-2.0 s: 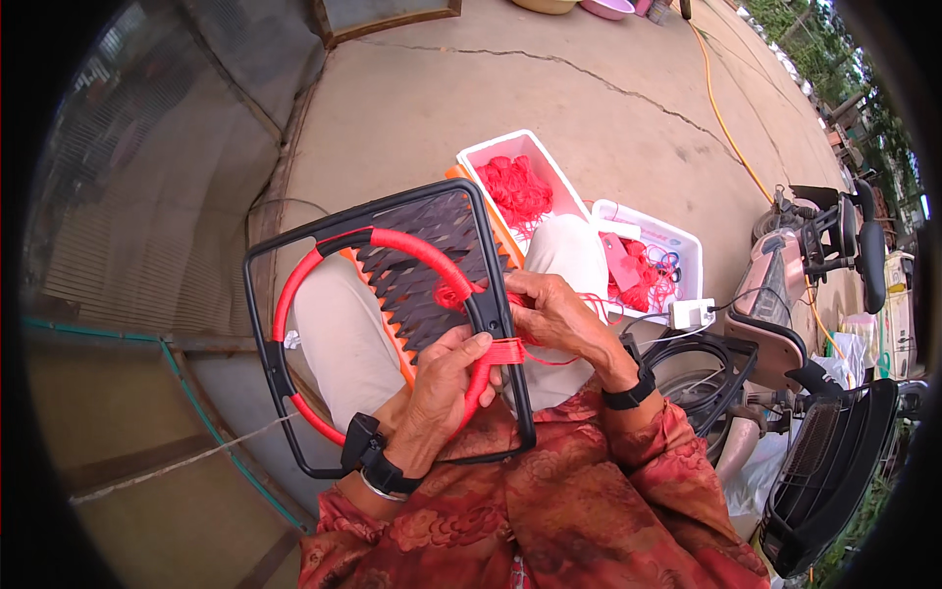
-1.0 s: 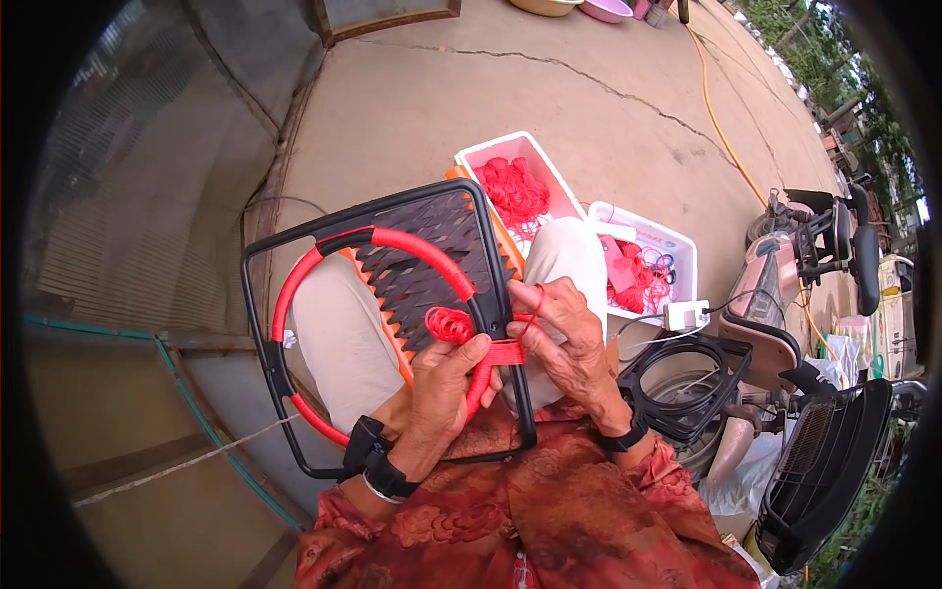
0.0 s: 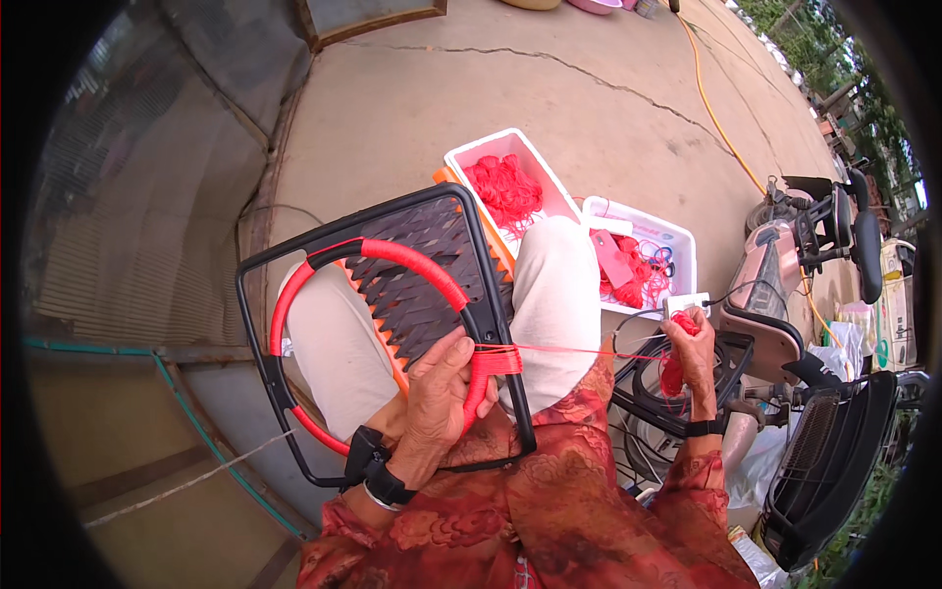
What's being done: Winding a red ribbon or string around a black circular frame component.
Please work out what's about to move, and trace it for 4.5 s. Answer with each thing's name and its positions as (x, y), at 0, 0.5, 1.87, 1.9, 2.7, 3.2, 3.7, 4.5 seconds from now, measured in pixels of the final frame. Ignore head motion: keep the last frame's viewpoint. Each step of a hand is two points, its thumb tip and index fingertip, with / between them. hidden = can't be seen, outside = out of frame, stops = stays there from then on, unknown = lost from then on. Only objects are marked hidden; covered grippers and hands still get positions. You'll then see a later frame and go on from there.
bundle of red string: (679, 350) (559, 347) (464, 328) (464, 328) (513, 274) (437, 249) (430, 281) (569, 312)
left hand: (460, 343)/(472, 329) (457, 348)/(467, 353) (432, 335)/(451, 324) (432, 334)/(451, 326) (453, 346)/(450, 319) (441, 344)/(421, 325) (452, 343)/(464, 335) (453, 337)/(468, 316)
right hand: (669, 323)/(678, 319) (523, 350)/(543, 371) (492, 342)/(492, 322) (495, 338)/(495, 322) (523, 282)/(530, 253) (432, 329)/(424, 322) (510, 324)/(503, 309) (568, 342)/(572, 306)

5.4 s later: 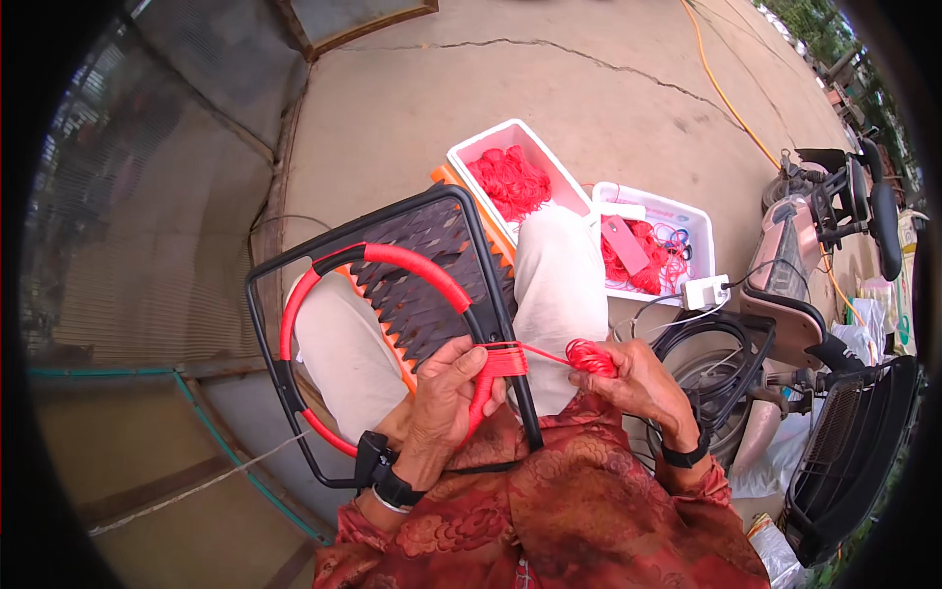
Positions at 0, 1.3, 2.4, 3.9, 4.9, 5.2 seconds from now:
black frame with red-wrapped ring: (387, 340) (397, 357) (398, 361) (395, 367) (385, 364) (385, 366)
bundle of red string: (592, 358) (581, 455) (552, 346) (832, 349) (458, 356) (464, 355)
left hand: (479, 351)/(489, 341) (497, 363)/(496, 357) (494, 362)/(492, 372) (499, 359)/(496, 370) (476, 353)/(488, 350) (474, 353)/(482, 347)
right hand: (580, 379)/(587, 367) (562, 449)/(583, 444) (521, 360)/(532, 370) (883, 341)/(874, 342) (491, 350)/(475, 334) (548, 322)/(543, 321)

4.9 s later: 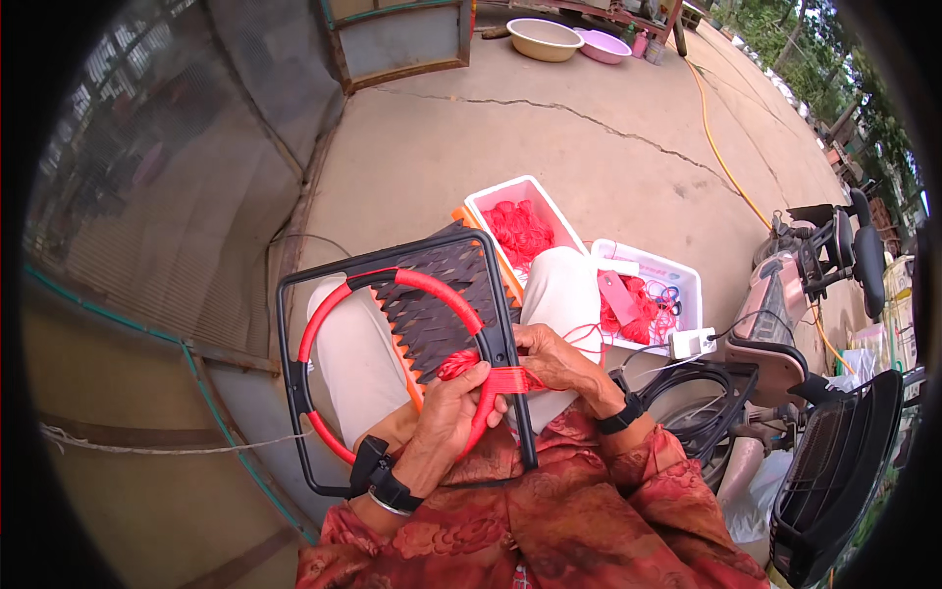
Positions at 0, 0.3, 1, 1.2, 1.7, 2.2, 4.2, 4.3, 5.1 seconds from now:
bundle of red string: (465, 365) (471, 363) (464, 363) (496, 339) (689, 353) (570, 360) (537, 338) (539, 337) (506, 331)
left hand: (482, 363)/(492, 362) (480, 362)/(488, 359) (494, 372)/(492, 355) (486, 370)/(459, 336) (486, 364)/(477, 340) (476, 360)/(488, 363) (473, 358)/(491, 349) (473, 357)/(491, 349) (447, 343)/(495, 354)
right hand: (494, 364)/(482, 348) (547, 340)/(543, 340) (468, 370)/(453, 338) (534, 287)/(519, 305) (678, 357)/(684, 348) (545, 372)/(542, 370) (453, 370)/(454, 345) (463, 369)/(466, 345) (530, 393)/(540, 378)

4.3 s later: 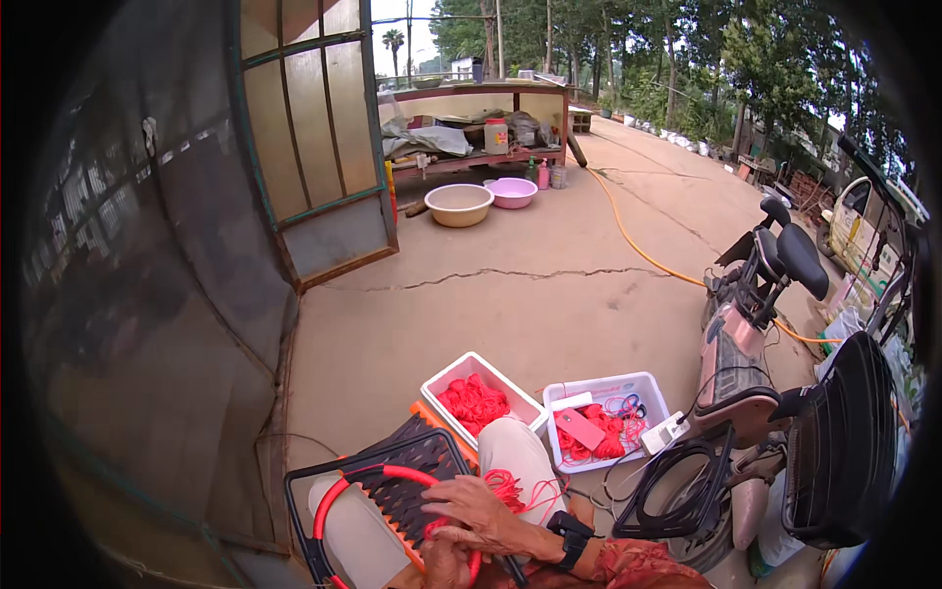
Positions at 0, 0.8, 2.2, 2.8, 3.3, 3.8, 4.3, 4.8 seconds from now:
bundle of red string: (495, 495) (471, 496) (499, 477) (440, 525) (439, 524) (441, 523) (439, 522) (480, 501)
left hand: (449, 522)/(464, 512) (425, 515)/(467, 515) (453, 524)/(459, 513) (454, 523)/(468, 521) (453, 522)/(461, 520) stops
right hand: (441, 532)/(438, 514) (504, 536)/(509, 523) (488, 476)/(492, 464) (507, 496)/(499, 492) (516, 540)/(502, 525) (516, 538)/(504, 521) (520, 496)/(516, 493) (488, 496)/(478, 495)

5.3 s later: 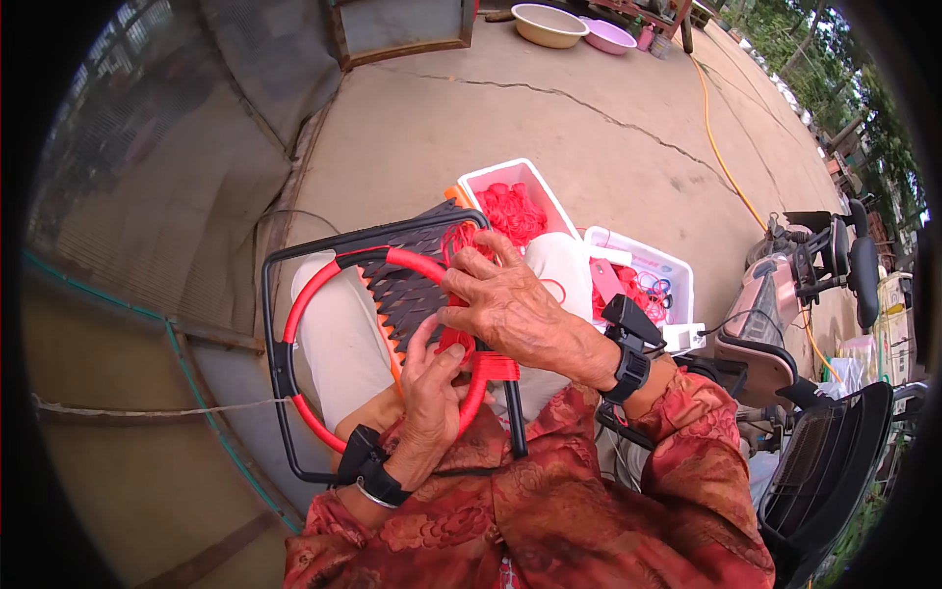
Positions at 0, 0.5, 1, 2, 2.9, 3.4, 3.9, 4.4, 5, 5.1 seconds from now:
bundle of red string: (459, 280) (448, 291) (528, 317) (625, 351) (606, 379) (573, 345) (544, 379) (572, 291) (463, 327) (461, 330)
left hand: (452, 341)/(448, 324) (476, 355)/(488, 346) (469, 351)/(482, 344) (480, 354)/(480, 347) (472, 352)/(476, 353) (472, 349)/(476, 355) (475, 367)/(481, 375) (476, 355)/(480, 358) (463, 343)/(481, 342) (469, 345)/(485, 345)
right hand: (470, 323)/(451, 311) (513, 340)/(506, 325) (531, 346)/(532, 322) (606, 342)/(602, 330) (583, 370)/(587, 372) (551, 347)/(547, 342) (518, 372)/(523, 389) (551, 306)/(569, 281) (508, 341)/(499, 313) (506, 337)/(494, 312)

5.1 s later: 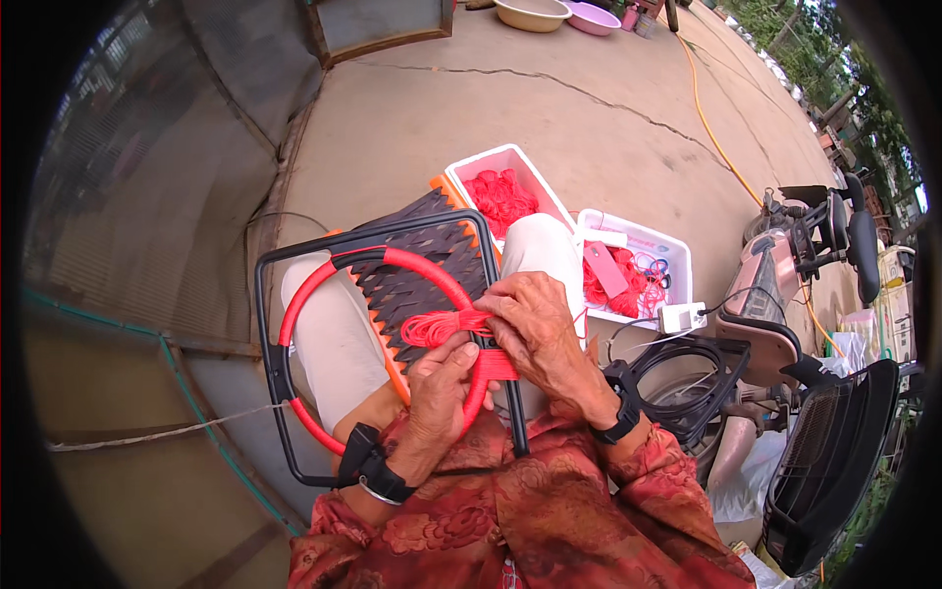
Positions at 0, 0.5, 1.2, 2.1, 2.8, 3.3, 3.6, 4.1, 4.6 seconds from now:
bundle of red string: (453, 324) (465, 313) (433, 340) (444, 341) (502, 344) (642, 362) (614, 325) (561, 364) (627, 335)
left hand: (462, 339)/(479, 338) (449, 328)/(480, 335) (453, 336)/(470, 322) (476, 348)/(480, 342) (483, 360)/(476, 320) (478, 352)/(484, 333) (469, 343)/(480, 337) (488, 348)/(496, 363) (489, 347)/(490, 363)
right hand: (500, 328)/(486, 304) (505, 315)/(491, 299) (498, 335)/(487, 324) (460, 368)/(442, 313) (533, 313)/(536, 319) (634, 321)/(637, 331) (590, 321)/(594, 304) (533, 364)/(553, 383) (642, 291)/(639, 267)

